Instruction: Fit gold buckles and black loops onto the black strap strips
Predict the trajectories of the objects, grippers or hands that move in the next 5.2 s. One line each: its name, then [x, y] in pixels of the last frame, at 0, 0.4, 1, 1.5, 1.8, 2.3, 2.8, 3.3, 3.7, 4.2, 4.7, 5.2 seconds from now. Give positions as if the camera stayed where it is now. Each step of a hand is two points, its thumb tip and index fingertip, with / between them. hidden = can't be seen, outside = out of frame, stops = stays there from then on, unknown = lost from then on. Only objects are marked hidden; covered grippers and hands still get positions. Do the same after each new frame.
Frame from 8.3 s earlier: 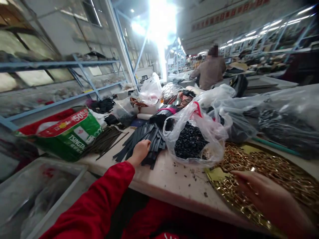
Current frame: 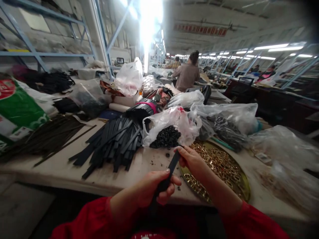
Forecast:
black strap strip: [167, 176] [164, 196] [167, 174] [147, 190] [148, 193] [162, 176] [167, 182] [166, 172] [170, 172] [172, 177] [168, 170] [169, 172]
small black loop: [167, 155] [167, 155] [167, 155] [168, 155] [169, 161] [169, 173] hidden hidden hidden hidden hidden hidden
gold metal buckle: hidden hidden hidden hidden hidden hidden hidden hidden hidden hidden [183, 152] [175, 168]
left hand: [170, 169]/[180, 183] [169, 186]/[180, 196] [155, 170]/[162, 173] [156, 172]/[160, 170] [156, 173]/[161, 175] [161, 179]/[163, 185] [168, 179]/[168, 174] [165, 175]/[166, 178] [171, 173]/[170, 179] [172, 179]/[172, 186] [168, 172]/[170, 177] [169, 174]/[169, 180]
right hand: [179, 149]/[174, 154] [175, 159]/[172, 165] [173, 194]/[168, 189] [169, 156]/[169, 158] [168, 162]/[166, 160] [171, 170]/[170, 170] [169, 179]/[166, 181] [197, 140]/[198, 138] [192, 156]/[190, 151] [187, 155]/[187, 154] [185, 154]/[182, 152] [177, 169]/[176, 165]

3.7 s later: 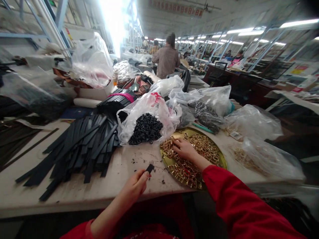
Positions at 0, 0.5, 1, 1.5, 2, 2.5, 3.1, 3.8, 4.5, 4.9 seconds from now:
black strap strip: [149, 171] [151, 176] [146, 169] [147, 171] [153, 174] [147, 180] [148, 182] [138, 166] [137, 177] [138, 180]
gold metal buckle: hidden hidden [163, 144] [153, 165] [149, 174] [147, 185] [141, 184] hidden hidden [138, 182]
left hand: [149, 173]/[149, 178] [151, 178]/[151, 186] [146, 171]/[149, 176] [146, 174]/[148, 179] [150, 181]/[150, 184] [148, 184]/[146, 189] [145, 187]/[142, 194] [139, 167]/[139, 171] [139, 178]/[140, 182] [138, 183]/[141, 174]
right hand: [174, 146]/[172, 141] [167, 147]/[168, 146] [165, 147]/[163, 144] [154, 167]/[155, 161] [152, 173]/[153, 173] [152, 175]/[152, 182] [146, 184]/[150, 183] [150, 143]/[150, 144] [142, 169]/[140, 171] [142, 176]/[144, 177]

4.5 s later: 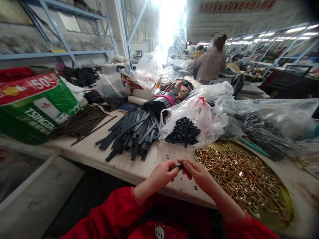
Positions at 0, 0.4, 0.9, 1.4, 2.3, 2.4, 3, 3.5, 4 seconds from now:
round tray of gold buckles: [242, 181] [242, 181] [242, 181] [242, 181] [242, 181] [242, 181] [242, 181] [242, 181] [235, 173]
black strap strip: [175, 168] [178, 171] [179, 174] [187, 178] [198, 193] [200, 196] [198, 189] [199, 182] hidden
gold metal buckle: hidden [177, 172] [180, 178] hidden hidden hidden hidden hidden hidden
left hand: [178, 169]/[178, 173] [177, 173]/[180, 166] [179, 174]/[175, 173] [185, 183]/[184, 181] [189, 197]/[184, 192] [190, 199]/[184, 194] [189, 192]/[180, 200] [189, 181]/[181, 188] [195, 155]/[192, 147]
right hand: [183, 162]/[177, 164] [183, 168]/[182, 170] [183, 176]/[180, 176] [187, 175]/[189, 172] [188, 193]/[187, 193] [189, 194]/[188, 195] [189, 187]/[183, 184] [191, 174]/[184, 168] [256, 154]/[253, 148]

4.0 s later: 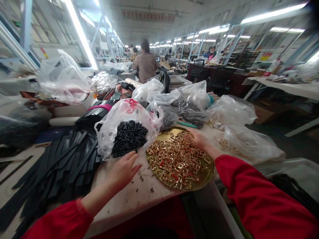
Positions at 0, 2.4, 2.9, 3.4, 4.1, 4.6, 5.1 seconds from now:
round tray of gold buckles: [179, 159] [184, 165] [174, 168] stops
black strap strip: hidden hidden hidden [63, 205] [87, 217] outside [121, 197]
small black loop: hidden hidden hidden hidden [126, 181] [125, 196] [129, 187]
left hand: [140, 164]/[138, 156] [86, 206]/[100, 190] [84, 164]/[83, 163] [80, 197]/[82, 192] [95, 213]/[95, 208] [112, 210]/[122, 215] [119, 203]/[120, 210]
right hand: [185, 136]/[184, 131] [184, 158]/[180, 149] [165, 169]/[164, 156] [134, 153]/[134, 150] [125, 185]/[127, 179] [123, 199]/[125, 195] [129, 186]/[131, 187]

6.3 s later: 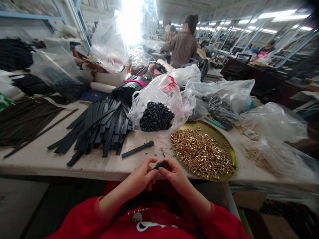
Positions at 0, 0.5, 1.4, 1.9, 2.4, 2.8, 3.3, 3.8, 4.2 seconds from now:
black strap strip: [159, 165] [161, 160] [150, 158] [155, 165] [158, 164] [158, 166] [156, 162] [146, 150] [145, 146]
gold metal buckle: hidden hidden [156, 161] [157, 162] [155, 170] [151, 168] [149, 163] hidden hidden
small black loop: hidden hidden hidden hidden hidden hidden hidden [156, 130] [150, 145]
left hand: [158, 169]/[158, 164] [158, 164]/[160, 167] [156, 161]/[154, 165] [155, 168]/[156, 175] [156, 171]/[155, 175] [154, 171]/[152, 177] [153, 165]/[150, 167] [145, 152]/[144, 154] [145, 149]/[144, 153]
right hand: [159, 169]/[158, 167] [184, 149]/[181, 149] [156, 168]/[158, 168] [159, 164]/[159, 161] [159, 167]/[158, 170] [156, 169]/[157, 170] [155, 164]/[155, 171] [155, 132]/[156, 132] [152, 142]/[153, 145]

